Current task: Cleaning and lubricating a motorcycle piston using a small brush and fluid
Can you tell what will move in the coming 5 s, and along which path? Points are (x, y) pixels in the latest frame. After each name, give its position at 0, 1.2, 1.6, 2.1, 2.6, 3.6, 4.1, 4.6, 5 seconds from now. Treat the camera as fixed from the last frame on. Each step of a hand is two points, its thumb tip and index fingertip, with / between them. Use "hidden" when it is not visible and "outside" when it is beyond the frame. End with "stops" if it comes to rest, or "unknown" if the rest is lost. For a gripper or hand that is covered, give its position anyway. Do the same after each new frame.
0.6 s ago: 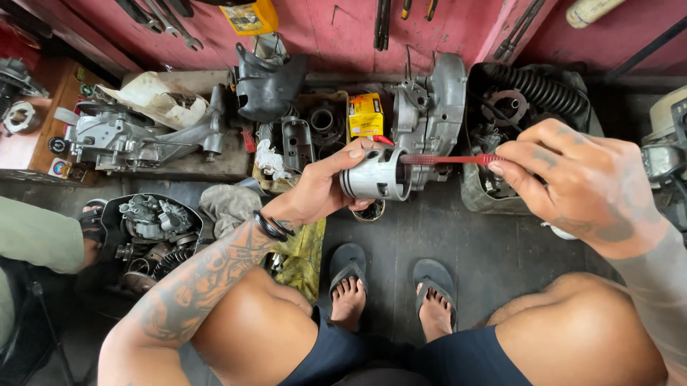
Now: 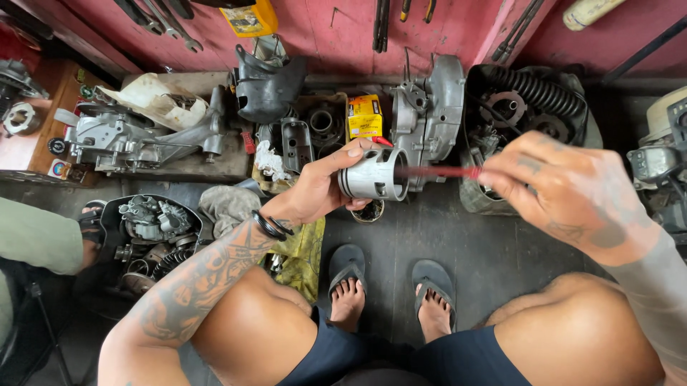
silver metal piston: (375, 175) (382, 179) (383, 179) (382, 182) (380, 178) (386, 178) (385, 179) (387, 177) (391, 174)
small red brush: (449, 172) (453, 173) (455, 169) (451, 182) (452, 172) (461, 175) (462, 170) (466, 172) (478, 147)
left hand: (360, 152)/(383, 153) (375, 165)/(378, 170) (375, 165)/(384, 170) (375, 166)/(386, 171) (371, 160)/(386, 163) (377, 154)/(400, 178) (376, 157)/(405, 180) (376, 160)/(405, 157) (379, 162)/(398, 168)
right hand: (481, 175)/(485, 165) (480, 173)/(485, 166) (488, 168)/(490, 164) (481, 185)/(486, 180) (482, 173)/(485, 167) (481, 178)/(490, 172) (484, 174)/(490, 166) (488, 175)/(493, 172) (513, 148)/(512, 152)

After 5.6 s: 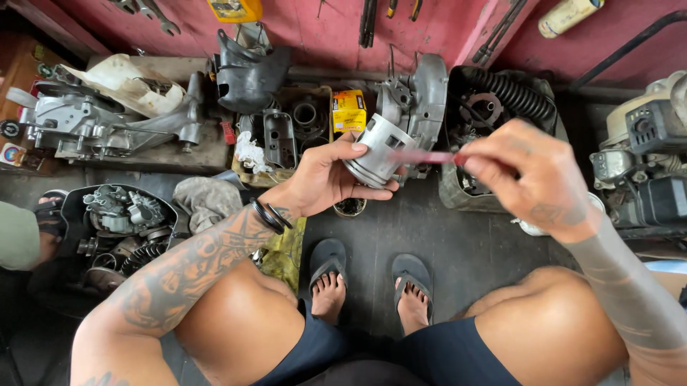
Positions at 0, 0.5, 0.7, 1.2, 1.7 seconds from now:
small red brush: (438, 158) (449, 147) (424, 179) (451, 148) (439, 160)
left hand: (364, 152)/(385, 146) (374, 156)/(391, 125) (366, 149)/(392, 119) (378, 160)/(387, 125) (366, 170)/(382, 124)
right hand: (471, 161)/(463, 154) (478, 145)/(475, 139) (455, 173)/(450, 161) (483, 143)/(481, 135) (470, 156)/(467, 148)

